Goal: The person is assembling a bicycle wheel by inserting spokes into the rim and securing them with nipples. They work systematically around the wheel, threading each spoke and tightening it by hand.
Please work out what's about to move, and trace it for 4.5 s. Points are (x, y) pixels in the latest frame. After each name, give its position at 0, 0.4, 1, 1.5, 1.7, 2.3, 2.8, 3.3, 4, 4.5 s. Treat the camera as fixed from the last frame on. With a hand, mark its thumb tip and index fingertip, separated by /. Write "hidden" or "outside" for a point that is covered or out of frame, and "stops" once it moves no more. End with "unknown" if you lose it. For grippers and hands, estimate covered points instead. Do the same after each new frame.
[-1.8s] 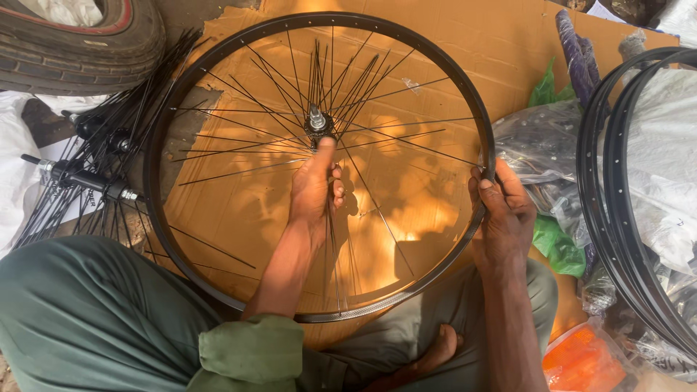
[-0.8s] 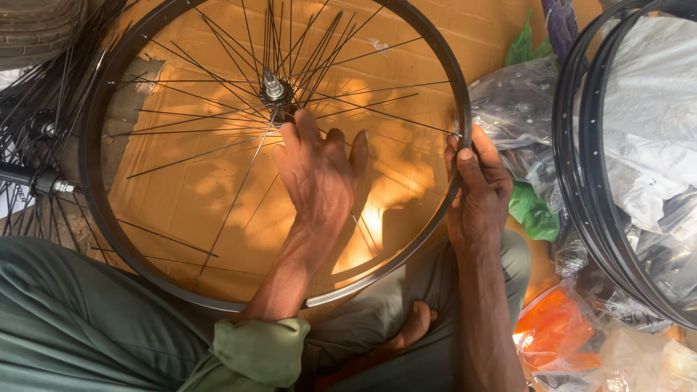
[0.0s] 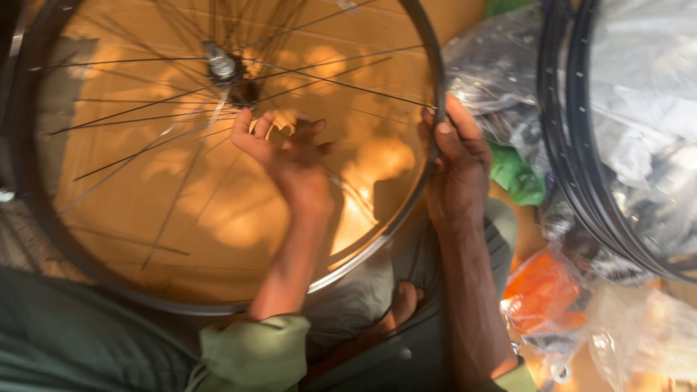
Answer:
black spoked bicycle wheel: (229, 114) (239, 113) (228, 118) (221, 122) (218, 122) stops
handful of silver spoke nipples: hidden hidden hidden hidden (502, 350) (502, 350) (518, 243) (436, 171) (450, 178) (443, 180)
left hand: (303, 122)/(259, 104) (329, 114)/(298, 101) (408, 160)/(412, 149) (400, 158)/(412, 152) (397, 164)/(410, 155) (406, 166)/(409, 155) (406, 161)/(404, 162) (402, 154)/(409, 142) (402, 156)/(403, 147) (419, 152)/(410, 130)
right hand: (442, 129)/(446, 100) (448, 128)/(452, 99) (439, 122)/(438, 93) (505, 284)/(497, 273) (492, 280)/(485, 270) (515, 276)/(514, 265) (517, 243)/(516, 231) (441, 172)/(439, 161) (425, 180)/(434, 170) (424, 181)/(428, 165)

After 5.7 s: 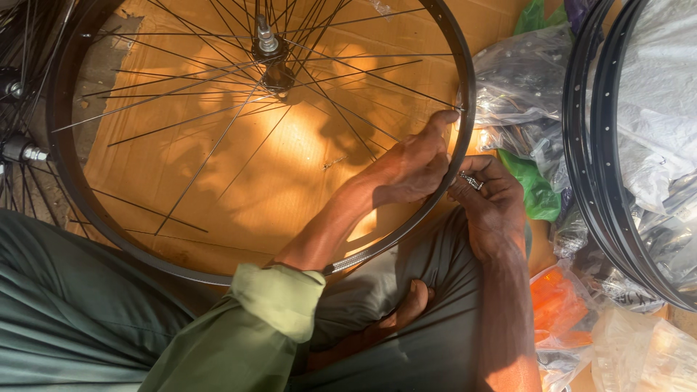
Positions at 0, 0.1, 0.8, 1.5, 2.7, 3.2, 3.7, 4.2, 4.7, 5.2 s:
black spoked bicycle wheel: (261, 107) (263, 106) (261, 101) (278, 94) (277, 93) (270, 88) (272, 91) (277, 90) stops
left hand: (446, 160)/(445, 116) (449, 161)/(448, 117) (378, 155)/(377, 154) (435, 137)/(417, 145) (430, 142)/(416, 150) (439, 149)/(420, 157) (448, 158)/(434, 171) (446, 155)/(423, 170) (454, 161)/(432, 177) (439, 160)/(428, 164)
right hand: (449, 184)/(454, 168) (449, 184)/(454, 169) (455, 172)/(456, 162) (479, 179)/(474, 166) (448, 181)/(456, 174) (442, 181)/(451, 169) (445, 180)/(453, 169) (450, 179)/(455, 174) (449, 176)/(453, 171) (446, 174)/(447, 173)

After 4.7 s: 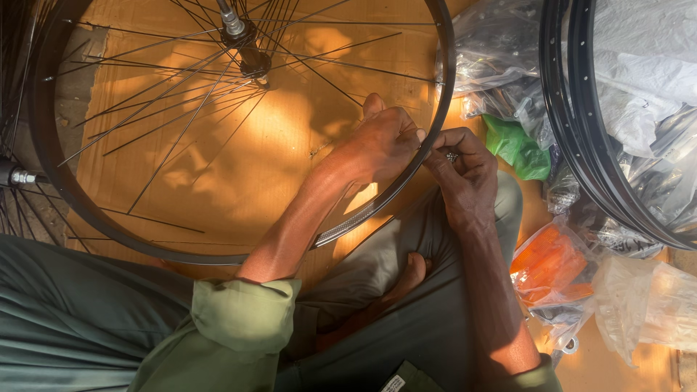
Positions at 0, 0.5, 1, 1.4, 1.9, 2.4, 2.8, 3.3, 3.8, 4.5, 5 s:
left hand: (429, 136)/(409, 155) (415, 137)/(405, 142) (426, 118)/(409, 145) (244, 83)/(240, 75) (266, 118)/(246, 111) (337, 43)/(351, 63) (334, 105)/(332, 103) (222, 21)/outside (238, 27)/outside (228, 22)/(221, 13) (231, 45)/(210, 20)
right hand: (426, 152)/(429, 146) (424, 151)/(424, 149) (430, 148)/(434, 141) (430, 144)/(437, 141) (434, 137)/(441, 131) (438, 138)/(445, 128) (435, 139)/(442, 128) (425, 157)/(426, 150) (408, 173)/(410, 168) (420, 146)/(420, 159) (433, 138)/(428, 142)

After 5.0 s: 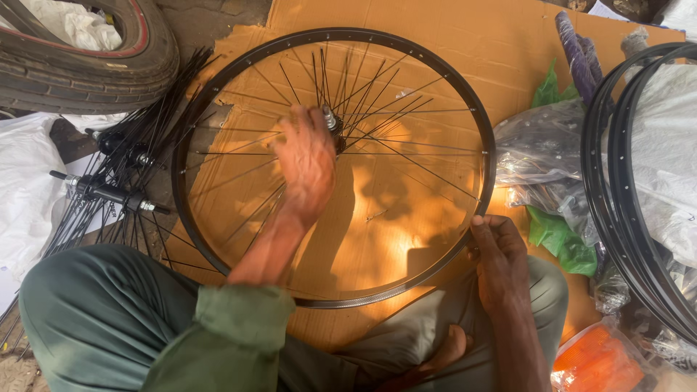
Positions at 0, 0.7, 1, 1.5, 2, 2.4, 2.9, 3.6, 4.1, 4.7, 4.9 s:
black spoked bicycle wheel: (333, 163) (330, 164) (329, 165) (322, 166) (320, 167) (311, 170) (313, 167) (313, 167) (320, 165) stops
handful of silver spoke nipples: hidden hidden hidden hidden hidden hidden (492, 259) (486, 253) (488, 254) (491, 254) (498, 246)
left hand: (319, 135)/(309, 118) (323, 177)/(323, 178) (318, 183)/(317, 180) (378, 180)/(371, 171) (432, 221)/(431, 209) (450, 232)/(462, 218) (453, 230)/(453, 219) (452, 239)/(458, 218) (456, 230)/(465, 203) (461, 239)/(466, 206) (466, 211)/(467, 193)
right hand: (477, 222)/(472, 225) (480, 234)/(483, 230) (479, 232)/(471, 233) (479, 232)/(474, 232) (483, 242)/(478, 233) (486, 241)/(481, 232) (466, 255)/(476, 250) (463, 252)/(468, 242) (464, 250)/(468, 241) (467, 250)/(469, 242) (490, 244)/(490, 230)

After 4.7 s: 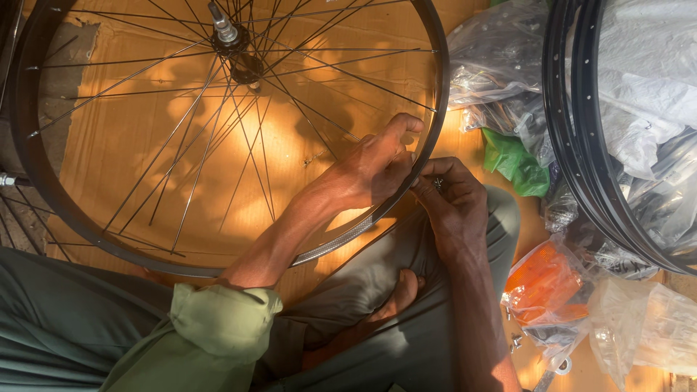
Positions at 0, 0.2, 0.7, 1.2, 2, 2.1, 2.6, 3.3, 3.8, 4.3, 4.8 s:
black spoked bicycle wheel: (231, 89) (227, 85) (232, 87) (217, 95) (221, 97) (222, 95) (223, 92) (227, 90) (230, 89) (237, 86) (239, 89)
left hand: (407, 169)/(412, 130) (412, 137)/(413, 115) (389, 160)/(387, 158) (389, 160)/(394, 145) (388, 163)/(393, 145) (391, 158)/(395, 142) (397, 168)/(410, 136) (409, 165)/(423, 109) (407, 169)/(414, 127) (282, 133)/(220, 69) (214, 124)/(205, 105)
right hand: (412, 181)/(415, 172) (437, 172)/(437, 156) (437, 165)/(440, 157) (419, 181)/(422, 173) (409, 191)/(416, 186) (407, 189)/(415, 187) (406, 187)/(412, 175) (408, 181)/(413, 172) (408, 179)/(411, 170) (425, 186)/(419, 180) (416, 183)/(408, 186)

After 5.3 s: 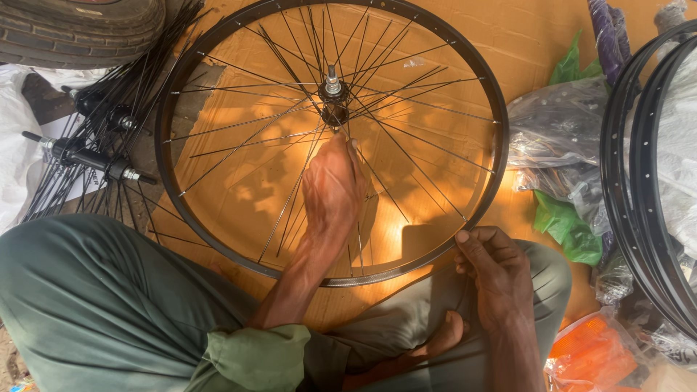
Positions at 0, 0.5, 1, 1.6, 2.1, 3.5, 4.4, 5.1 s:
black spoked bicycle wheel: (332, 135) (335, 134) (333, 136) (335, 151) (335, 138) (321, 138) (313, 142) (318, 138)
left hand: (355, 144)/(347, 138) (312, 131)/(322, 143) (334, 143)/(343, 138) (306, 248)/(309, 261) (304, 187)/(295, 179) (428, 202)/(381, 176) (448, 216)/(454, 202) (446, 215)/(447, 209)
right hand: (463, 235)/(462, 239) (465, 233)/(463, 240) (477, 230)/(475, 236) (482, 230)/(483, 233) (476, 228)/(476, 232) (487, 217)/(485, 213) (481, 237)/(479, 228) (466, 244)/(476, 240)

